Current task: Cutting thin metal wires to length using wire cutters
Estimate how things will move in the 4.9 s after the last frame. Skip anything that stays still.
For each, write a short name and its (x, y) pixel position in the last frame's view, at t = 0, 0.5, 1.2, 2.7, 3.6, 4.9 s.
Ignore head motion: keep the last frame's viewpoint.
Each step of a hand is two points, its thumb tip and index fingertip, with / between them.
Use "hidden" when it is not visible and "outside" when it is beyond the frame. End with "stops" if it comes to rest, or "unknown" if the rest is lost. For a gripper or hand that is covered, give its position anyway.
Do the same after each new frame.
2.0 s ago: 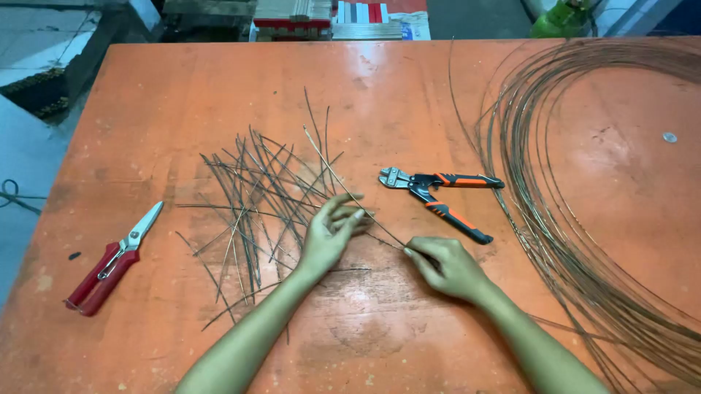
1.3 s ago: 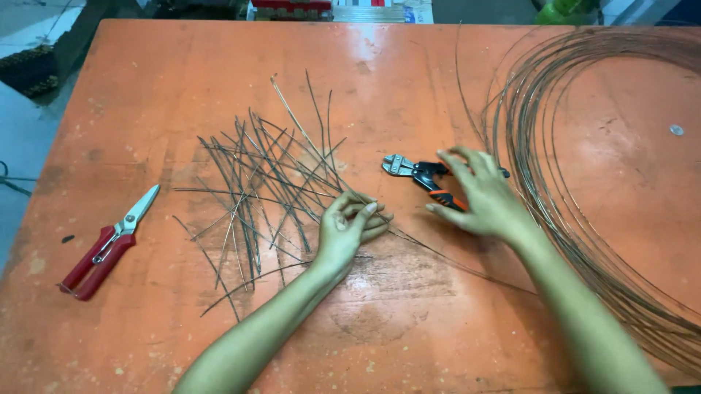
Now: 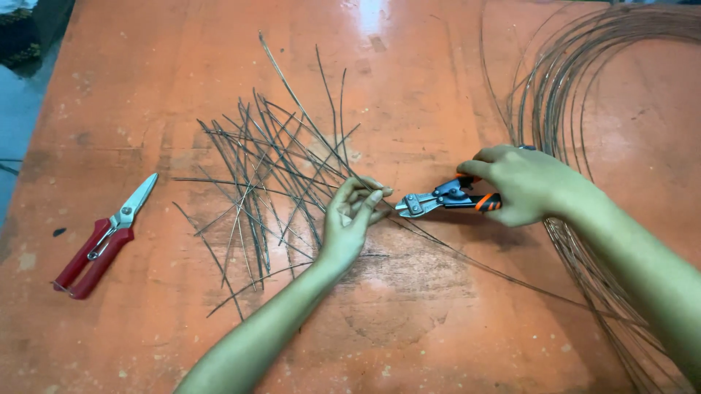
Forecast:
orange and black wire cutters: (460, 195) (457, 198) (445, 195) (446, 197) (431, 187) (435, 185)
long copper wire strand: (396, 213) (397, 215) (396, 218) (401, 220) (405, 229) (410, 234)
left hand: (379, 193)/(377, 186) (379, 195)/(377, 190) (378, 193)/(376, 189) (374, 203)/(359, 177) (404, 222)/(372, 170) (407, 223)/(373, 167)
right hand: (488, 209)/(466, 177) (478, 207)/(463, 187) (459, 205)/(450, 188) (467, 204)/(465, 194) (454, 197)/(447, 183) (456, 199)/(443, 172)

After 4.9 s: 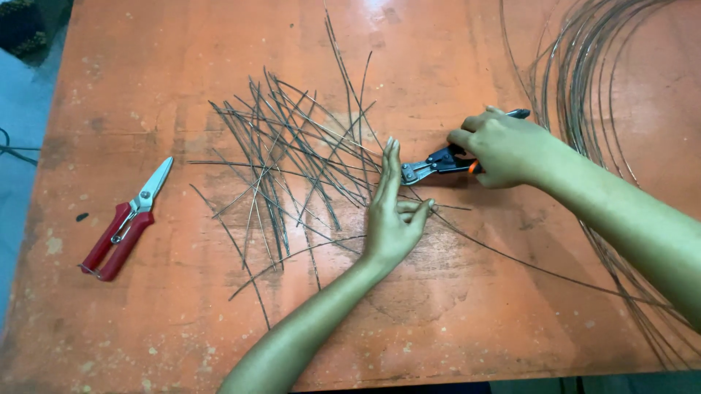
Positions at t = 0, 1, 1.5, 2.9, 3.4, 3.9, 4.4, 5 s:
orange and black wire cutters: (455, 161) (456, 165) (453, 175) stops
left hand: (428, 199)/(393, 142) (427, 200)/(401, 142) (427, 199)/(407, 146) (420, 202)/(397, 149) (418, 202)/(396, 147) (419, 202)/(396, 147) (420, 203)/(398, 148) (419, 201)/(402, 148)
right hand: (477, 174)/(462, 147) (480, 180)/(468, 148) (468, 191)/(464, 160) (499, 206)/(478, 134) (496, 191)/(476, 140) (488, 186)/(469, 143) (486, 183)/(465, 136) (483, 187)/(469, 142)

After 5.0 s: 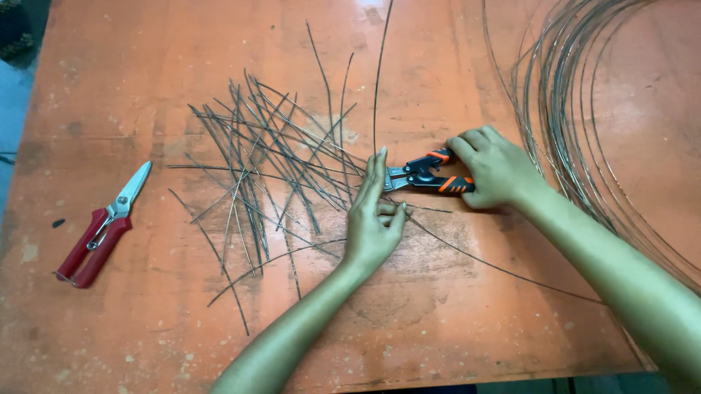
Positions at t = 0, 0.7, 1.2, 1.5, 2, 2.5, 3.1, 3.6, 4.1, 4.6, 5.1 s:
orange and black wire cutters: (434, 175) (439, 176) (458, 146) (456, 134) (461, 141) stops
long copper wire strand: (407, 217) (411, 215) (417, 221) (415, 221) (413, 220) (430, 225) (396, 176) (374, 161) (368, 156) (375, 160) (373, 160)
short copper wire piece: hidden hidden (352, 171) (352, 171) (305, 176) (373, 97) (352, 136) (343, 118) (336, 112) (337, 116) (344, 118)
left hand: (397, 205)/(379, 152) (400, 202)/(382, 149) (399, 203)/(376, 151) (401, 207)/(386, 155) (411, 209)/(408, 205) (398, 193)/(328, 144) (329, 106)/(260, 67) (351, 121)/(332, 103) (352, 126)/(340, 106) (347, 125)/(337, 107) (355, 127)/(349, 112)
right hand: (465, 190)/(450, 145) (460, 186)/(461, 157) (484, 179)/(497, 132) (471, 171)/(474, 122) (326, 182)/(318, 168) (421, 157)/(416, 141) (413, 189)/(407, 184) (383, 173)/(375, 159) (376, 173)/(367, 151) (390, 173)/(377, 176) (381, 165)/(369, 161)

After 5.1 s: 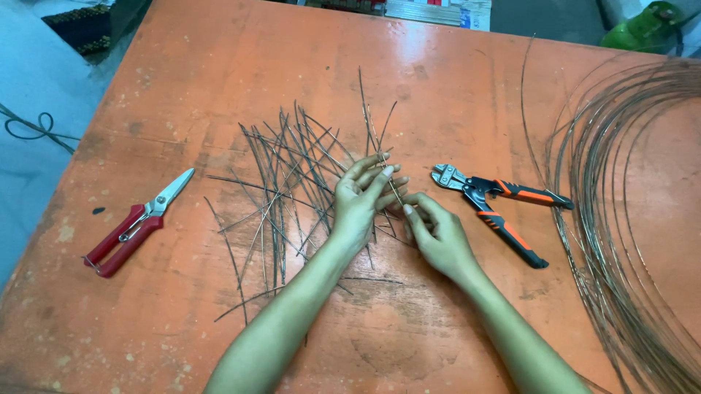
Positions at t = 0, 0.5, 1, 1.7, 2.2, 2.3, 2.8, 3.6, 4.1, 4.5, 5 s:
long copper wire strand: (401, 204) (401, 203) (401, 206) (411, 217) (413, 220) (413, 219) (412, 219) (413, 219) (422, 227) (418, 227) (439, 209)
short copper wire piece: (380, 160) (381, 159) (378, 160) (383, 164) (384, 165) (385, 163) (384, 163) (384, 163) (383, 166) (376, 163) (406, 123)
left hand: (390, 170)/(385, 155) (388, 169)/(387, 157) (386, 169)/(384, 156) (386, 169)/(382, 155) (388, 168)/(382, 154) (387, 168)/(382, 154) (389, 173)/(383, 153) (388, 172)/(382, 152) (383, 169)/(378, 150) (378, 165)/(371, 144) (444, 218)/(440, 171)
right hand: (407, 209)/(396, 203) (405, 210)/(394, 203) (416, 204)/(397, 207) (418, 228)/(408, 220) (416, 230)/(409, 219) (415, 230)/(408, 220) (414, 227)/(408, 218) (417, 229)/(410, 221) (429, 239)/(427, 239) (422, 240)/(419, 236) (436, 204)/(435, 195)

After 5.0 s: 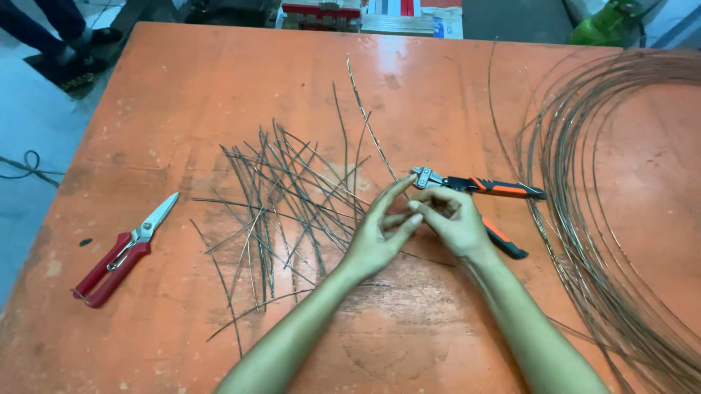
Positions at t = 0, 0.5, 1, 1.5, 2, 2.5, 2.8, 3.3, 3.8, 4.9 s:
orange and black wire cutters: (469, 190) (469, 190) (469, 190) (469, 190) (469, 190) (469, 190) (469, 190) (469, 190) (469, 190) (461, 203)
long copper wire strand: (416, 210) (415, 225) (411, 219) (408, 220) (406, 224) (420, 235) (421, 234) (418, 231) (422, 240) (420, 241)
short copper wire piece: (370, 131) (362, 125) (352, 120) (345, 132) (341, 139) (349, 170) stops
left hand: (419, 218)/(412, 174) (426, 240)/(397, 171) (412, 221)/(389, 170) (412, 225)/(387, 174) (410, 224)/(385, 174) (410, 224)/(387, 175) (407, 224)/(384, 173) (410, 217)/(389, 177) (410, 219)/(394, 182) (408, 228)/(391, 184)
right hand: (414, 205)/(412, 198) (393, 193)/(390, 189) (390, 186)/(391, 178) (388, 195)/(391, 180) (389, 201)/(386, 183) (441, 248)/(441, 246) (435, 249)/(437, 247) (430, 243)/(426, 243) (468, 222)/(472, 169) (479, 218)/(457, 197)

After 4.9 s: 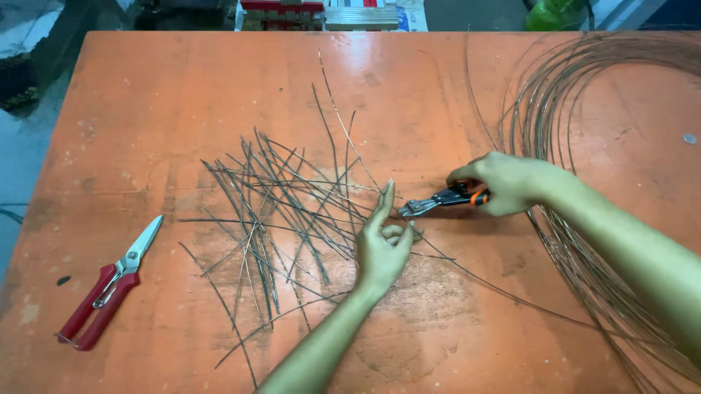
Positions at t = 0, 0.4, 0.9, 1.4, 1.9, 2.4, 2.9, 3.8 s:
orange and black wire cutters: (458, 196) (451, 191) (443, 191) (444, 193) (444, 197) (444, 206) (445, 206) (442, 201)
right hand: (475, 209)/(452, 190) (473, 202)/(458, 190) (465, 199)/(453, 192) (464, 200)/(456, 190) (467, 208)/(454, 187) (462, 221)/(448, 189) (454, 228)/(448, 187) (459, 214)/(446, 183)

